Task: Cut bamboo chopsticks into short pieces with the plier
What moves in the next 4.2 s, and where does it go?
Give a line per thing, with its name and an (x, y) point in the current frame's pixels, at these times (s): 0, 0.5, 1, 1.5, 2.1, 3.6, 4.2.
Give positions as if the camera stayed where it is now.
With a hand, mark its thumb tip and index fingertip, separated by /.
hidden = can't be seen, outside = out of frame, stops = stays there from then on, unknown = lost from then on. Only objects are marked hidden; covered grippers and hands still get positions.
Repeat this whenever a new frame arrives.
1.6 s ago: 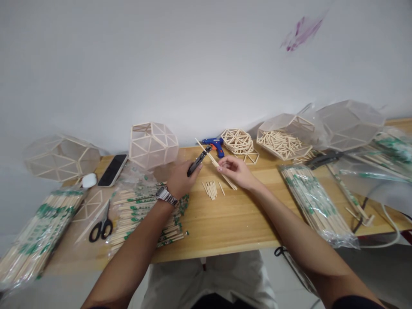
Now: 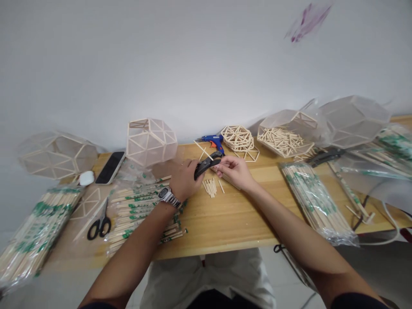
left hand: (202, 171)/(201, 165) (203, 171)/(201, 168) stops

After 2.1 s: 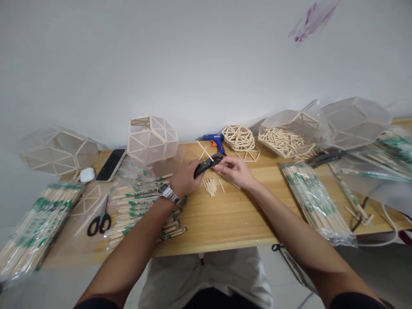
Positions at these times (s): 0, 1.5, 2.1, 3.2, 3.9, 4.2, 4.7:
black cutting pliers: (207, 165) (206, 164) (207, 164) (206, 164) (210, 174) stops
bamboo chopstick: (209, 155) (207, 154) (208, 155) (208, 154) (215, 163) stops
left hand: (203, 171)/(201, 169) (200, 170)/(198, 171) (202, 170)/(200, 169) (201, 171)/(199, 172) (213, 178)/(201, 178) stops

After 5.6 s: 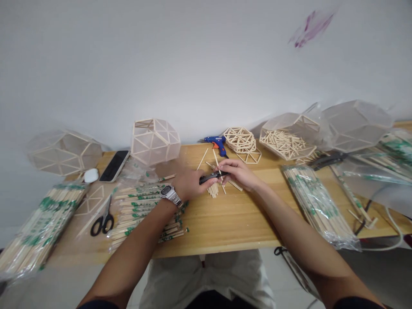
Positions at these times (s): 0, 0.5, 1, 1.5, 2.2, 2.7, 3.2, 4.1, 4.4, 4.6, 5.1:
black cutting pliers: (211, 177) (211, 177) (211, 177) (211, 177) (211, 177) (211, 177) (205, 163) (193, 155) (198, 159) (198, 159) (190, 154)
bamboo chopstick: (218, 166) (218, 166) (217, 166) (217, 166) (217, 166) (215, 163) (226, 150) (210, 177) (209, 178) (209, 179) (207, 177)
left hand: (216, 179)/(202, 182) (216, 180)/(201, 182) (216, 179)/(201, 183) (216, 180)/(201, 183) (216, 180)/(202, 183) (216, 179)/(201, 183) (206, 169)/(197, 172) (202, 165)/(197, 166) (202, 166)/(197, 168) (202, 166)/(197, 169) (199, 163)/(194, 165)
right hand: (217, 168)/(216, 169) (217, 167)/(216, 170) (217, 168)/(217, 170) (217, 168)/(216, 170) (217, 168)/(217, 170) (217, 168)/(217, 171) (225, 156)/(226, 160) (212, 179)/(213, 181) (212, 177)/(211, 178) (213, 179)/(210, 178) (213, 187)/(209, 180)

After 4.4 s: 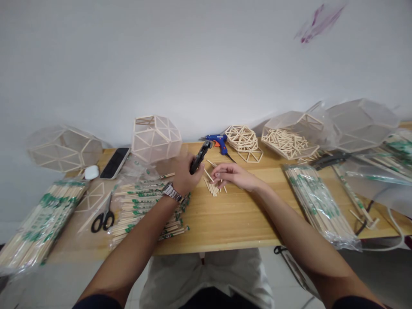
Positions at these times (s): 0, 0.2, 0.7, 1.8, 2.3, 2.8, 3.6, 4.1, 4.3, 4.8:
black cutting pliers: (200, 157) (199, 157) (192, 152) (188, 150) (183, 148) (181, 147) (193, 153) (196, 155) stops
bamboo chopstick: (210, 176) (210, 178) (208, 175) (209, 164) (206, 162) (206, 161) (211, 167) stops
left hand: (203, 165)/(198, 166) (203, 164)/(198, 167) (200, 161)/(195, 163) (198, 156)/(196, 160) (194, 154)/(192, 158) (194, 153)/(189, 156) (200, 158)/(198, 162) (201, 160)/(197, 166) stops
right hand: (213, 175)/(212, 176) (214, 177)/(211, 176) (214, 185)/(210, 179) (215, 169)/(215, 167) (219, 166)/(218, 167) (219, 164)/(216, 165) (215, 170)/(214, 169) stops

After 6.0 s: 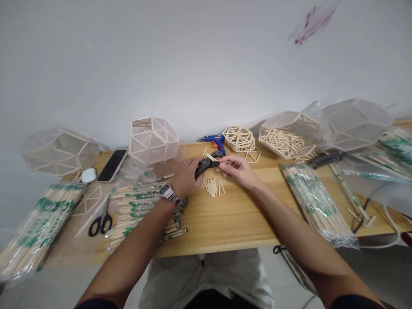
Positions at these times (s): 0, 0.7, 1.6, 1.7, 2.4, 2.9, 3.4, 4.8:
left hand: (202, 171)/(205, 160) (196, 175)/(206, 155) (196, 178)/(205, 168) (198, 177)/(205, 168) (205, 173)/(205, 167) (203, 173)/(203, 168) (200, 168)/(200, 160) (210, 170)/(198, 172)
right hand: (219, 166)/(218, 164) (218, 167)/(218, 167) (220, 167)/(220, 171) (220, 167)/(220, 171) (220, 167)/(219, 172) (220, 168)/(219, 170) (219, 167)/(220, 165) (219, 162)/(220, 156)

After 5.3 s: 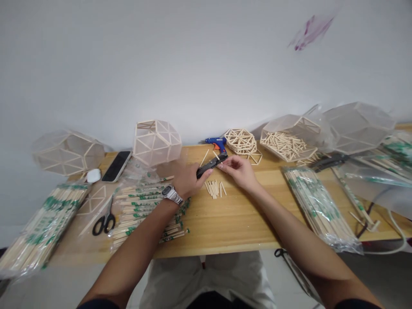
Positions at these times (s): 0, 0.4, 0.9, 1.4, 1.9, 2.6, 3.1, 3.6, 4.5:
black cutting pliers: (210, 165) (211, 166) (212, 166) (211, 166) (211, 168) (212, 168) (211, 168) (212, 174) (206, 162)
bamboo chopstick: (218, 159) (220, 160) (219, 161) (220, 161) (220, 163) (221, 164) (221, 166) (223, 169) (227, 160)
left hand: (211, 170)/(200, 175) (210, 171)/(200, 173) (211, 172)/(201, 173) (211, 172)/(200, 175) (210, 174)/(201, 173) (210, 175)/(202, 175) (211, 173)/(200, 176) (215, 179)/(202, 179) (206, 167)/(193, 174)
right hand: (217, 165)/(222, 166) (218, 166)/(225, 170) (219, 168)/(225, 171) (220, 167)/(224, 170) (221, 171)/(223, 173) (222, 172)/(223, 175) (224, 169)/(218, 165) (221, 165)/(220, 167) (223, 160)/(223, 163)

